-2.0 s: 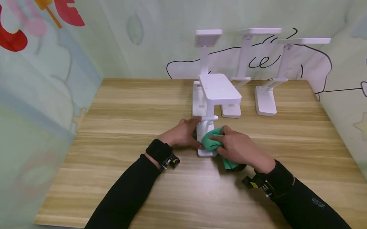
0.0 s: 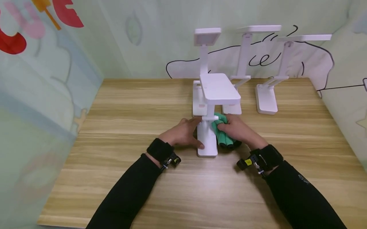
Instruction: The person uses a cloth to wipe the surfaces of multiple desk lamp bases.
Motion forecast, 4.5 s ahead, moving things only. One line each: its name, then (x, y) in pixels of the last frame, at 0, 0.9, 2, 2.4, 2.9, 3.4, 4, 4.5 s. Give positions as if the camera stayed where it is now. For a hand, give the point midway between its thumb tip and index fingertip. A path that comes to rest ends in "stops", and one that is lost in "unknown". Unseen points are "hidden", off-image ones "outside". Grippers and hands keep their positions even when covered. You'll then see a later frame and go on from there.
green cleaning cloth: (222, 131) (214, 135) (210, 135) (222, 149) (209, 134) (225, 153) (212, 157) (221, 134)
right hand: (222, 127) (217, 132) (213, 134) (226, 149) (213, 133) (228, 151) (217, 157) (225, 133)

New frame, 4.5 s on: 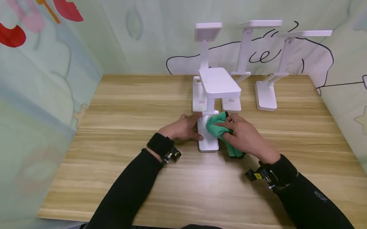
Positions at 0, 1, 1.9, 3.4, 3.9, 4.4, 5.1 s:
green cleaning cloth: (221, 130) (225, 133) (222, 162) (235, 135) (235, 137) (212, 139) (185, 123)
left hand: (206, 125) (207, 125) (206, 125) (206, 125) (203, 124) (206, 127) (186, 121)
right hand: (225, 129) (228, 129) (219, 159) (244, 141) (239, 131) (218, 130) (213, 137)

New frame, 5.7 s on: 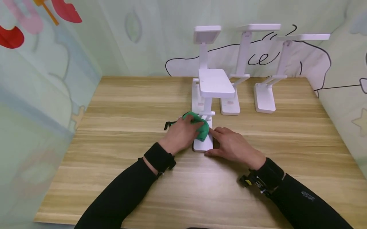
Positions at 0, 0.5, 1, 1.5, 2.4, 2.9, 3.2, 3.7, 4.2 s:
green cleaning cloth: (198, 126) (193, 131) (190, 135) (191, 152) (191, 114) (188, 124) (186, 133) (177, 143) (192, 140)
white folding desk lamp: (207, 110) (207, 109) (207, 110) (207, 110) (206, 111) (205, 113) (204, 113) (197, 110) (197, 109)
left hand: (206, 127) (194, 132) (196, 128) (200, 146) (194, 111) (193, 121) (189, 133) (184, 132) (196, 127)

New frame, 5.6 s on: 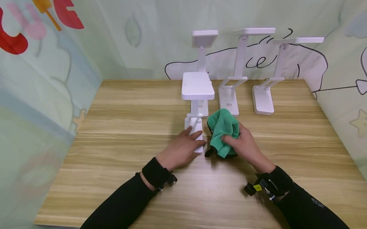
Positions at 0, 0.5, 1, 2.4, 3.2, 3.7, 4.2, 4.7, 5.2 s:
green cleaning cloth: (222, 132) (222, 133) (220, 133) (215, 135) stops
white folding desk lamp: (194, 111) (179, 110) (173, 106) (171, 99) (171, 96) (171, 91) (171, 88) (171, 86) (171, 81)
left hand: (206, 148) (192, 147) (186, 138) (181, 132) (181, 128) (181, 123) (181, 120) (181, 117) (180, 113)
right hand: (227, 130) (226, 130) (224, 129) (219, 130) stops

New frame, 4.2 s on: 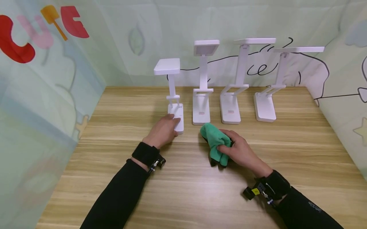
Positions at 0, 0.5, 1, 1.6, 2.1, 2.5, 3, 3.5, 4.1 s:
green cleaning cloth: (217, 143) (216, 143) (217, 143) (216, 143) (216, 143) (217, 138) (213, 136) (257, 140) (239, 152)
white folding desk lamp: (173, 95) (173, 92) (173, 88) (173, 86) stops
left hand: (183, 126) (182, 123) (182, 118) (180, 117) (184, 122) (198, 133) (217, 141) (179, 140) unknown
right hand: (221, 138) (220, 138) (221, 138) (220, 138) (220, 137) (223, 132) (218, 133) (260, 138) (242, 145)

